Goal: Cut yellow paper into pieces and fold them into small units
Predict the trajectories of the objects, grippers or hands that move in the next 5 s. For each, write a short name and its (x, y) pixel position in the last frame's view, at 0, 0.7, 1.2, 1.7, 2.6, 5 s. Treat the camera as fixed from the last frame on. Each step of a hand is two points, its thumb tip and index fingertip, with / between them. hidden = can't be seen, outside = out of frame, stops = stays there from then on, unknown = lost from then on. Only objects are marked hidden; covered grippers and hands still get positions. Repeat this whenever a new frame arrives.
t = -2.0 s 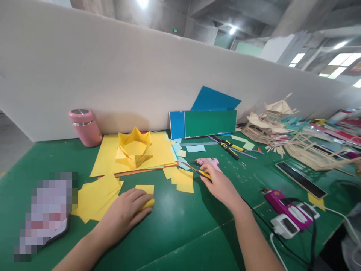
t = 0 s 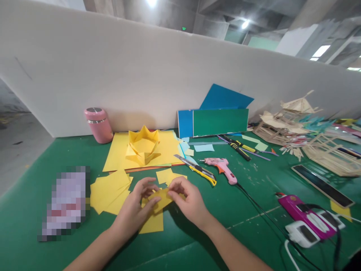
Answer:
yellow paper rectangle: (152, 220) (153, 209) (151, 213) (159, 208) (164, 203) (161, 189)
small yellow paper offcut: (161, 198) (179, 181) (189, 182) (189, 182) (189, 182) hidden
left hand: (155, 195)/(155, 182) (160, 204)/(161, 187) (151, 193)/(157, 182) (148, 191)/(155, 188) (161, 208)/(160, 202) (188, 221)/(197, 205)
right hand: (170, 192)/(171, 192) (169, 191)/(161, 180) (155, 217)/(152, 207) (153, 233)/(156, 207) (166, 215)/(163, 194) (175, 188)/(178, 177)

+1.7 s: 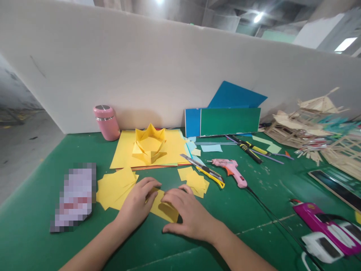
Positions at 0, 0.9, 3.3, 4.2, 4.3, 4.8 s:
yellow paper rectangle: (165, 207) (170, 203) (168, 188) (170, 203) (169, 200) (170, 194)
left hand: (153, 189)/(161, 187) (166, 207)/(166, 201) (195, 223)/(204, 206) (166, 200)/(169, 206) (164, 196)/(169, 198) (165, 194)/(167, 190)
right hand: (159, 232)/(161, 206) (172, 214)/(169, 193) (181, 187)/(184, 177) (181, 193)/(178, 173) (186, 185)/(180, 172) (181, 187)/(179, 193)

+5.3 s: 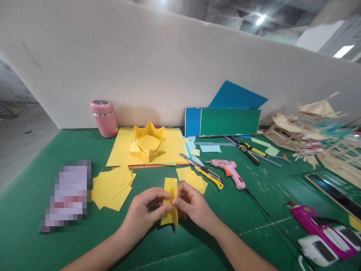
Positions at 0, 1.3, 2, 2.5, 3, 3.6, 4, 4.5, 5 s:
yellow paper rectangle: (170, 201) (174, 200) (174, 200) (174, 200) (175, 199) (173, 200) (172, 203) (172, 203) (172, 208)
left hand: (170, 204)/(171, 200) (175, 202)/(164, 198) (174, 201)/(164, 197) (173, 202)/(164, 198) (172, 202)/(161, 202) (172, 202)/(171, 204) (170, 204)/(176, 201) (168, 203)/(178, 203) (167, 206)/(182, 204)
right hand: (173, 199)/(180, 200) (172, 195)/(175, 200) (172, 194)/(179, 201) (173, 194)/(180, 201) (173, 194)/(179, 200) (174, 192)/(180, 199) (176, 189)/(183, 196) stops

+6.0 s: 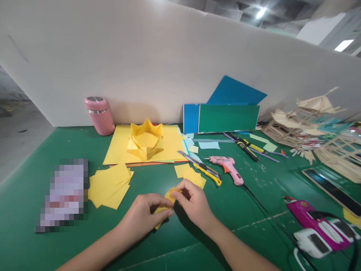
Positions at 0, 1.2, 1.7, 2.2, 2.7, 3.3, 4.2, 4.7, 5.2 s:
yellow paper rectangle: (165, 205) (170, 184) (173, 194) (172, 195) (171, 195) (171, 194) (169, 197) (167, 198) (164, 201)
left hand: (170, 211)/(175, 209) (159, 191)/(160, 192) (163, 194)/(159, 185) (167, 197)/(160, 207) (166, 195)/(161, 204) (166, 198)/(163, 203) (165, 200)/(163, 204) (161, 203)/(153, 209) (151, 210)/(143, 218)
right hand: (173, 191)/(177, 197) (178, 183)/(184, 184) (170, 197)/(175, 202) (170, 198)/(175, 204) (169, 198)/(174, 203) (168, 197)/(173, 201) (169, 204)/(170, 206) (174, 205)/(176, 207) (177, 205)/(185, 207)

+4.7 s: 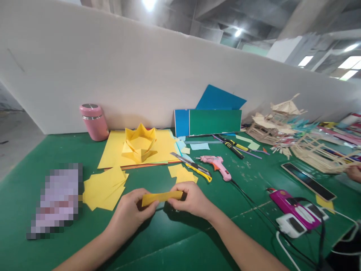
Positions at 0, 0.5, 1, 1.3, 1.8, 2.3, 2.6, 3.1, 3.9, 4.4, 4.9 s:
yellow paper rectangle: (162, 196) (159, 199) (159, 193) (160, 197) (156, 206) (158, 202) stops
left hand: (156, 200)/(149, 208) (147, 208)/(139, 217) (147, 203)/(139, 211) (149, 208)/(144, 214) (146, 210)/(148, 203) (147, 210)/(152, 210) (149, 212)/(155, 210) (148, 211)/(156, 213) (148, 213)/(157, 213) (149, 217)/(156, 217) (150, 217)/(155, 221)
right hand: (169, 203)/(171, 204) (172, 202)/(180, 204) (176, 188)/(175, 181) (167, 197)/(163, 200) (163, 205)/(160, 213) (155, 219)/(157, 223) (155, 220)/(158, 223) (159, 219)/(162, 223) (161, 223)/(158, 226) stops

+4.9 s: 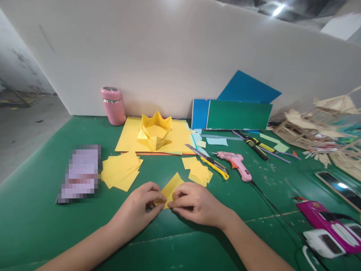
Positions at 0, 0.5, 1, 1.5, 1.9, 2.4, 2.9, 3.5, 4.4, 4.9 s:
yellow paper rectangle: (170, 191) (171, 192) (171, 193) (171, 197) (180, 206) (182, 209) (183, 210) stops
left hand: (161, 202)/(166, 206) (161, 226)/(169, 213) (157, 226)/(164, 211) (156, 217)/(162, 217) (159, 202)/(165, 202) (156, 211)/(172, 208) (154, 212)/(171, 206) (151, 214)/(173, 205) (151, 215)/(173, 204) (151, 214)/(172, 203)
right hand: (172, 207)/(169, 211) (173, 206)/(169, 210) (173, 207)/(168, 210) (175, 204)/(169, 202) (179, 196)/(166, 184) (176, 192)/(169, 188) (176, 193)/(174, 195) (176, 192)/(175, 197) (175, 192)/(168, 197) (178, 192)/(169, 197)

